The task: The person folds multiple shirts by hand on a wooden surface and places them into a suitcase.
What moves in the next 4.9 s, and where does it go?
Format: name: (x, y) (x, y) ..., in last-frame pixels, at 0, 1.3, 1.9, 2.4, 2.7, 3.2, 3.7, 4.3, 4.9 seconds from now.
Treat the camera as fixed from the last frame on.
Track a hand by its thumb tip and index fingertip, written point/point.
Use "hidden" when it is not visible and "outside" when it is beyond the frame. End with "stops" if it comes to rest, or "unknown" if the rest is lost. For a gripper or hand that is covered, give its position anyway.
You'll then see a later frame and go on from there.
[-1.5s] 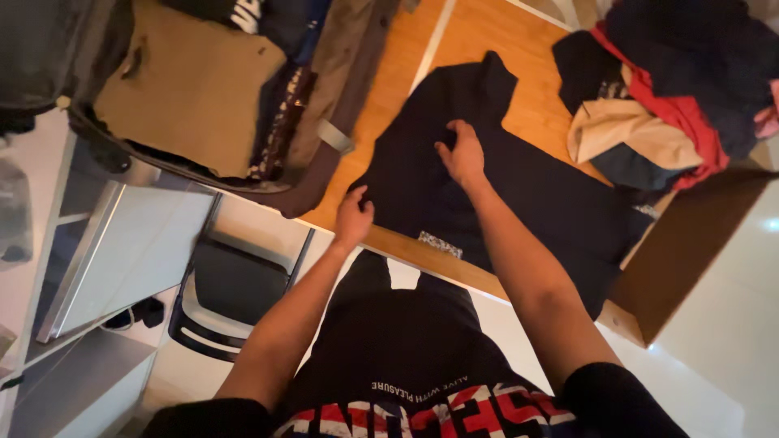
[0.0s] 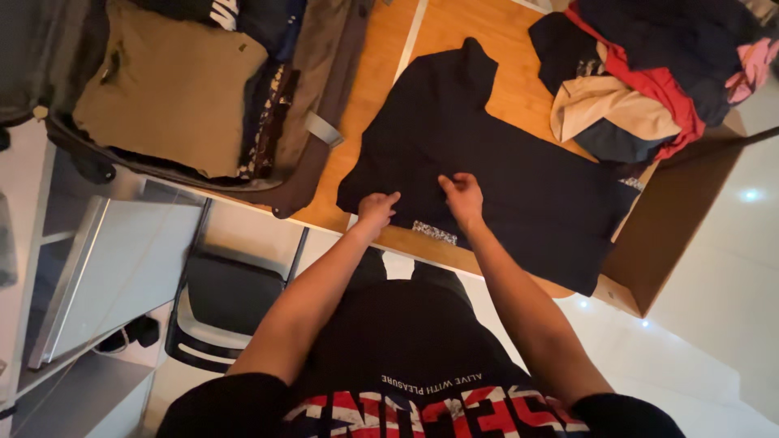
black T-shirt with patterned collar and pocket: (477, 173) (492, 189) (511, 197) (519, 211) (534, 218) (493, 208) (487, 208) (458, 187) (448, 189)
left hand: (397, 195)/(390, 204) (381, 136)/(371, 114) (511, 154)/(525, 132) (571, 189)/(587, 165) (565, 196)/(576, 186) (525, 229)/(529, 228) (511, 215)/(520, 204) (407, 175)/(413, 172) (378, 162)/(387, 170)
right hand: (441, 177)/(457, 176) (486, 218)/(487, 217) (647, 212)/(664, 197) (646, 211)/(650, 207) (659, 235)/(665, 235) (616, 277)/(618, 274) (573, 244)/(581, 236) (474, 104)/(483, 106) (439, 116)/(467, 101)

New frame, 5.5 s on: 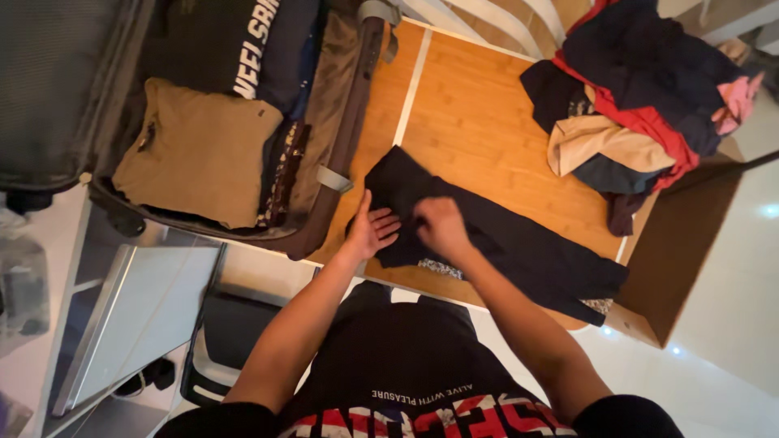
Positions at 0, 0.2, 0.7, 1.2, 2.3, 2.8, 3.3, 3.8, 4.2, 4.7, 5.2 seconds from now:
black T-shirt with patterned collar and pocket: (475, 237) (481, 241) (490, 242) (485, 238) (492, 242) (504, 241) (500, 238) (481, 234) (441, 220) (436, 215) (487, 227)
left hand: (367, 194)/(391, 210) (390, 214)/(389, 212) (398, 205)/(402, 193) (404, 206)/(402, 192) (420, 221)/(418, 202) (495, 250)/(508, 235) (503, 258)/(513, 241) (537, 227)/(526, 233) (486, 224)/(489, 218) (443, 228)/(437, 210) (498, 244)/(495, 235)
right hand: (424, 227)/(419, 213) (415, 245)/(404, 229) (425, 266)/(422, 258) (423, 264)/(425, 255) (498, 230)/(505, 222) (607, 282)/(606, 291) (606, 281)/(629, 292) (588, 262)/(589, 262) (512, 247)/(519, 242) (507, 240)/(523, 238) (564, 247)/(569, 253)

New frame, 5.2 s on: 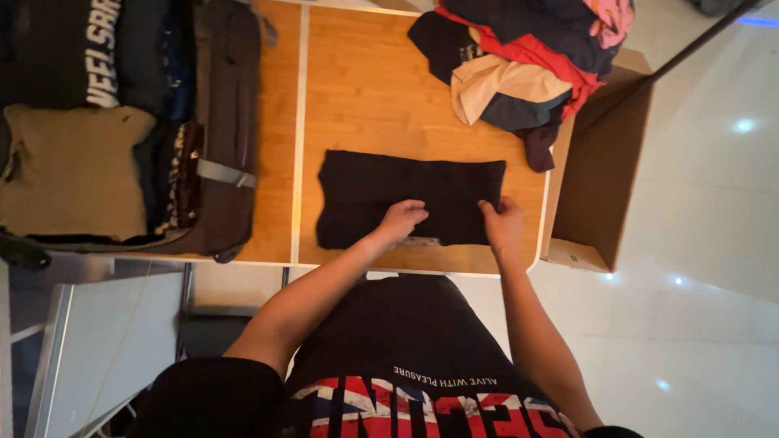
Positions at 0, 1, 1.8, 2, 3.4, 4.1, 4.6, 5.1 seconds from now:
black T-shirt with patterned collar and pocket: (410, 198) (405, 196) (409, 194) (410, 194) (430, 174) (425, 199) (425, 197) (428, 205)
left hand: (425, 213)/(424, 205) (377, 188)/(366, 171) (381, 230)/(389, 205) (395, 219)/(390, 198) (380, 171)/(405, 175) (391, 219)/(384, 221) (397, 211)/(391, 217) (405, 189)/(400, 169)
right hand: (482, 202)/(489, 207) (409, 246)/(410, 235) (425, 230)/(425, 195) (426, 220)/(444, 190) (427, 213)/(416, 187) (464, 224)/(469, 226) (468, 190)/(470, 187) (464, 233)/(470, 242)

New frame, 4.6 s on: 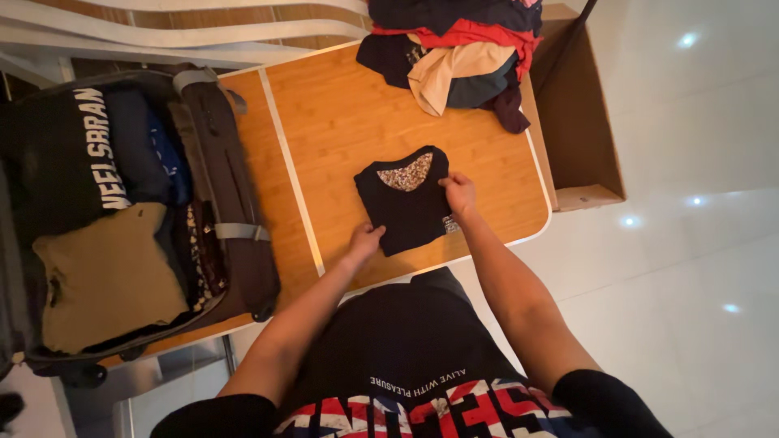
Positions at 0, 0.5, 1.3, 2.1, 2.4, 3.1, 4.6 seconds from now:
black T-shirt with patterned collar and pocket: (405, 202) (409, 207) (414, 208) (353, 213) (266, 262) (116, 314) (162, 291)
left hand: (385, 224)/(383, 232) (384, 200)/(371, 184) (406, 187)/(401, 178) (317, 210)/(314, 210) (219, 279)/(213, 274) (96, 318)/(45, 320) (145, 289)/(112, 280)
right hand: (439, 179)/(440, 177) (453, 219)/(462, 225) (430, 221)/(426, 222) (389, 202)/(379, 198) (305, 247)/(295, 242) (138, 338)/(93, 275) (174, 330)/(127, 263)

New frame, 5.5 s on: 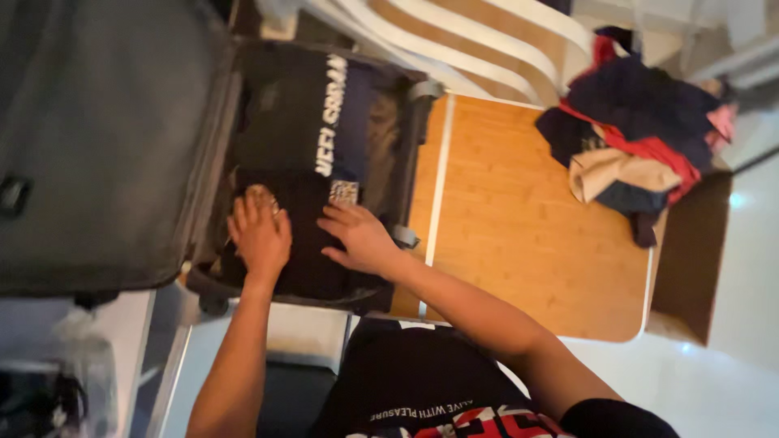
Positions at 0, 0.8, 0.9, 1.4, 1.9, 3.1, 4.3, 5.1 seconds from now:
black T-shirt with patterned collar and pocket: (296, 231) (315, 175) stops
navy T-shirt with pink print: (645, 107) (645, 107) (645, 107) (645, 107) (645, 107) (679, 160) (534, 226) (528, 214)
red T-shirt with black print: (639, 147) (639, 147) (639, 147) (639, 147) (639, 147) (639, 147) (525, 154) (510, 159)
left hand: (283, 211)/(262, 187) (452, 265)/(452, 260) (453, 265)/(453, 261) (498, 249)/(496, 248) (523, 244)/(522, 246) (545, 210)/(552, 229) (423, 250)/(412, 246) (503, 222)/(500, 245)
right hand: (327, 252)/(321, 218) (474, 262)/(474, 258) (489, 262)/(489, 258) (571, 238)/(573, 237) (676, 156)/(652, 159) (574, 238)/(577, 253) (542, 219)/(547, 218) (551, 209)/(542, 216)

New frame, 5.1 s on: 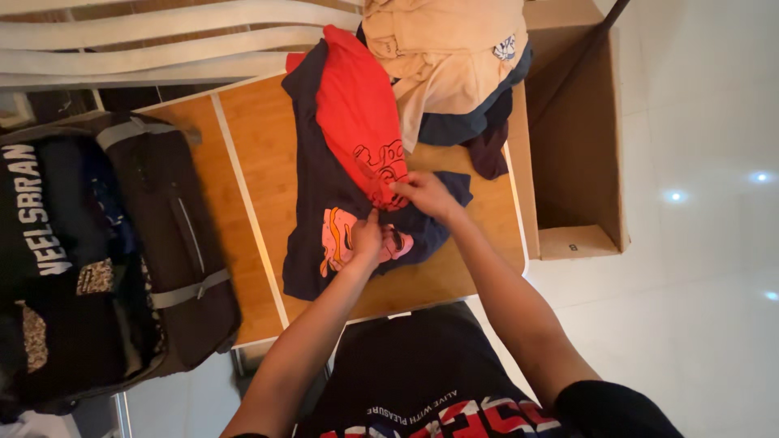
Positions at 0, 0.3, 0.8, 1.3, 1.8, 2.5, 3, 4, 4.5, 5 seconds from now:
navy T-shirt with pink print: (353, 219) (372, 219) (370, 227) (377, 212) (298, 222) (285, 217) (297, 234) (320, 250) (325, 239) (320, 261)
red T-shirt with black print: (363, 122) (387, 121) (433, 117) (447, 97) stops
left hand: (375, 204)/(386, 227) (376, 242)/(377, 249) (350, 277)/(339, 267) (373, 255)/(365, 238) (250, 272)/(245, 256) (269, 283)/(258, 271) (260, 297)/(248, 279) (320, 306)/(313, 286) (285, 282)/(258, 271) (287, 280)/(271, 262)
right hand: (393, 187)/(395, 192) (434, 133)/(433, 145) (461, 103)/(486, 70) (388, 239)/(396, 219) (383, 210)/(384, 195) (323, 253)/(323, 226) (353, 258)/(352, 256) (344, 293)/(344, 282) (344, 220)/(352, 219) (335, 289)/(338, 283)

